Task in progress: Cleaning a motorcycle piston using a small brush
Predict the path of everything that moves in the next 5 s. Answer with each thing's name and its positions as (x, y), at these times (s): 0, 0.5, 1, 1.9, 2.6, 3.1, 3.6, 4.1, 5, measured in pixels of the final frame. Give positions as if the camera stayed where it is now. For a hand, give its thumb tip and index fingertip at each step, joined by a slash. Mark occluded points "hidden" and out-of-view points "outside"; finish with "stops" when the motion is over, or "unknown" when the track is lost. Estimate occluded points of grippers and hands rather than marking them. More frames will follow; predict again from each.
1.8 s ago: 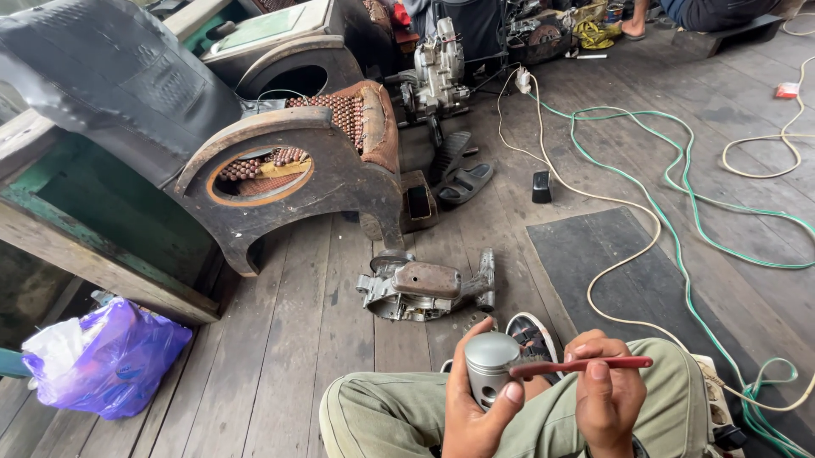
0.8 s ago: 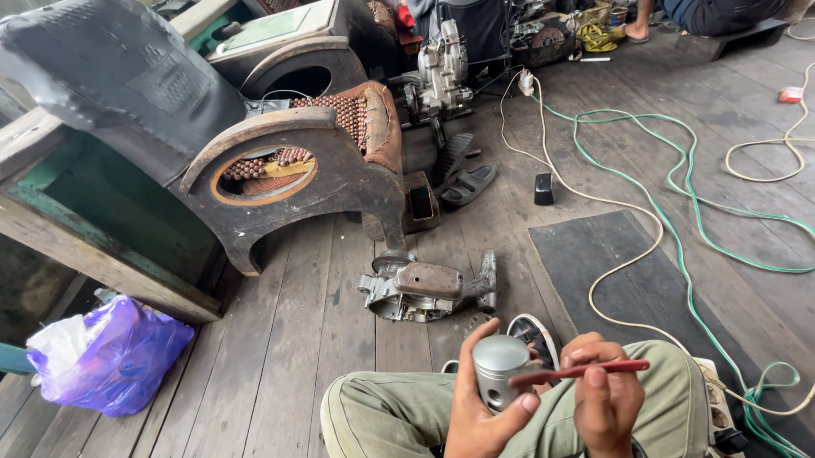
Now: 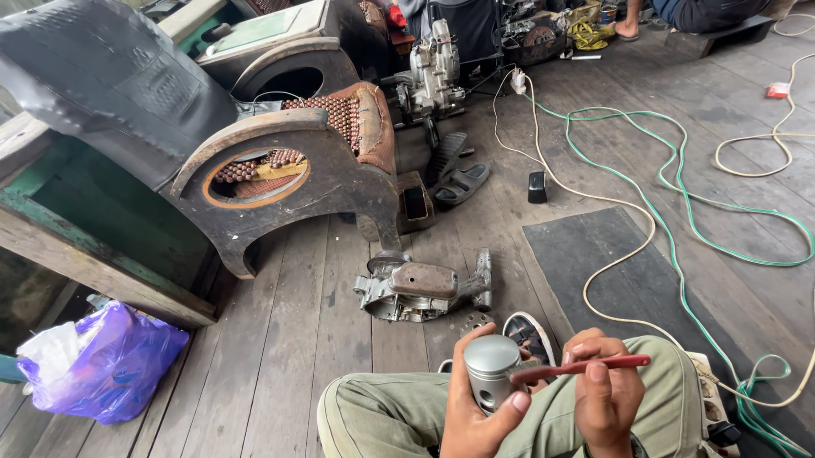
silver metal piston: (493, 368) (511, 370) (505, 371) (506, 370) (510, 370) (489, 364) (514, 369) (506, 368) (494, 354)
red toothbrush: (581, 368) (559, 387) (575, 380) (569, 376) (564, 385) (587, 364) (567, 379) (584, 366) (593, 353)
left hand: (523, 395)/(491, 327) (541, 403)/(509, 331) (533, 398)/(505, 330) (533, 399)/(506, 329) (540, 401)/(508, 328) (516, 392)/(486, 321) (543, 401)/(506, 324) (538, 401)/(496, 323) (515, 378)/(489, 317)
right hand: (593, 366)/(576, 353) (569, 386)/(554, 361) (586, 375)/(572, 354) (582, 374)/(565, 354) (574, 384)/(559, 361) (596, 365)/(587, 350) (577, 380)/(563, 365) (596, 366)/(583, 356) (603, 354)/(594, 346)

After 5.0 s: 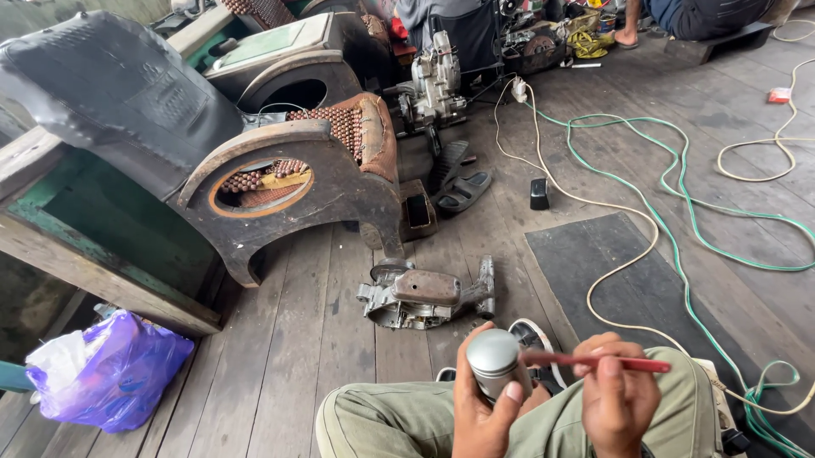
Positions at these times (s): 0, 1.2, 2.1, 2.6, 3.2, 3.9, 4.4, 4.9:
silver metal piston: (497, 363) (495, 363) (521, 375) (512, 372) stops
red toothbrush: (596, 361) (610, 365) (560, 380) (584, 370) (590, 369) (584, 366) (567, 378) (581, 370)
left hand: (518, 386)/(492, 326) (529, 385)/(488, 327) (551, 396)/(520, 335) (541, 397)/(509, 335) (541, 400)/(510, 339) (531, 394)/(502, 337) (546, 396)/(510, 338) (535, 396)/(506, 338)
right hand: (606, 362)/(597, 355) (618, 370)/(623, 351) (574, 382)/(570, 351) (592, 375)/(598, 351) (600, 376)/(607, 364) (596, 373)/(596, 364) (580, 387)/(581, 375) (591, 376)/(591, 368)

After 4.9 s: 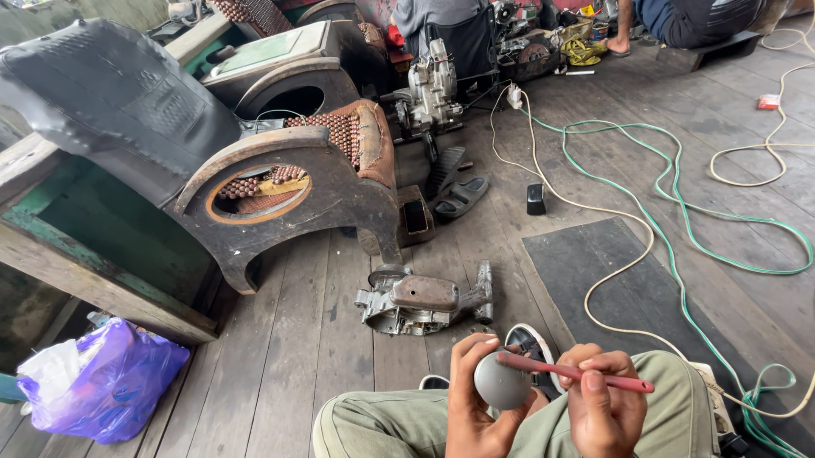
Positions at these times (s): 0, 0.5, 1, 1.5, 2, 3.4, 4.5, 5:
red toothbrush: (574, 373) (559, 381) (573, 373) (551, 393) (561, 386) (564, 380) (547, 389) (560, 376)
right hand: (585, 379)/(585, 371) (569, 388)/(567, 376) (585, 376)/(583, 369) (560, 398)/(559, 385) (572, 392)/(572, 379) (573, 388)/(573, 377) (558, 398)/(555, 385) (571, 386)/(569, 372)

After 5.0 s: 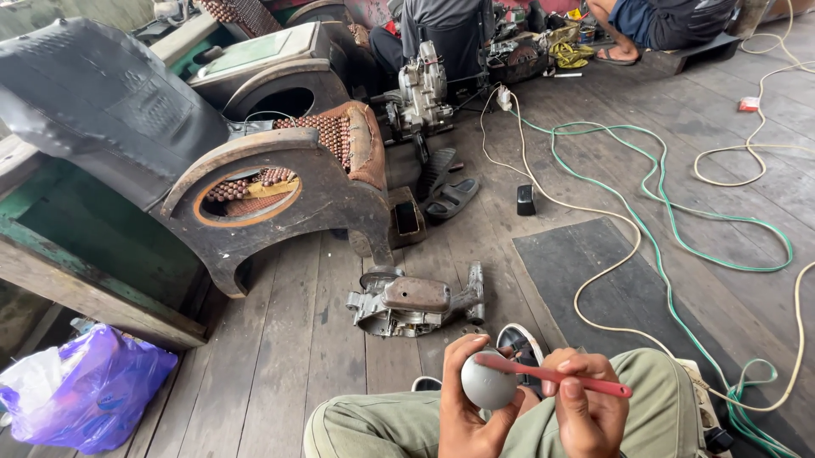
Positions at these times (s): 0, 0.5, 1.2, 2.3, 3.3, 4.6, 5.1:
red toothbrush: (553, 375) (544, 387) (544, 387) (555, 373) (569, 364) (560, 377) (562, 376)
right hand: (563, 385)/(561, 372) (552, 397)/(552, 382) (556, 394)/(549, 382) (567, 379)/(555, 377) (582, 367)/(569, 371) (573, 380)/(560, 384) (577, 377)/(561, 385)

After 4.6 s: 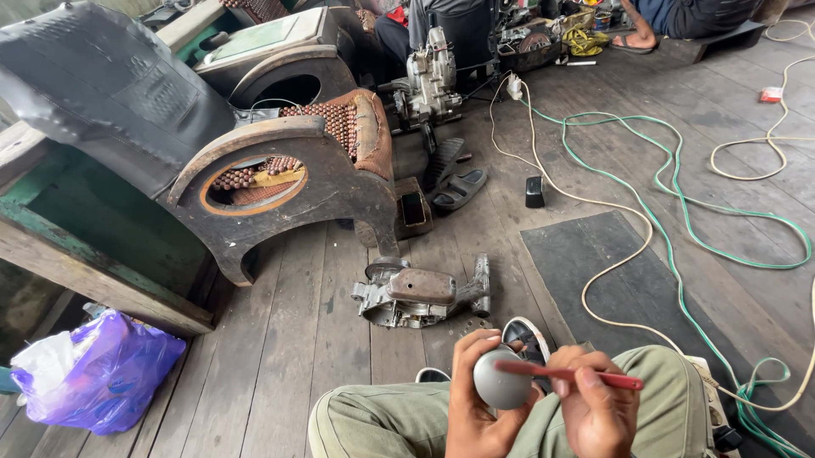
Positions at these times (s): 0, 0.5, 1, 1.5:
red toothbrush: (569, 374) (571, 373) (579, 366) (552, 385)
left hand: (534, 395)/(500, 339) (536, 395)/(504, 339) (515, 394)/(492, 334) (545, 393)/(499, 342)
right hand: (583, 377)/(569, 381) (587, 375)/(570, 382) (594, 369)/(575, 377) (570, 385)/(557, 392)

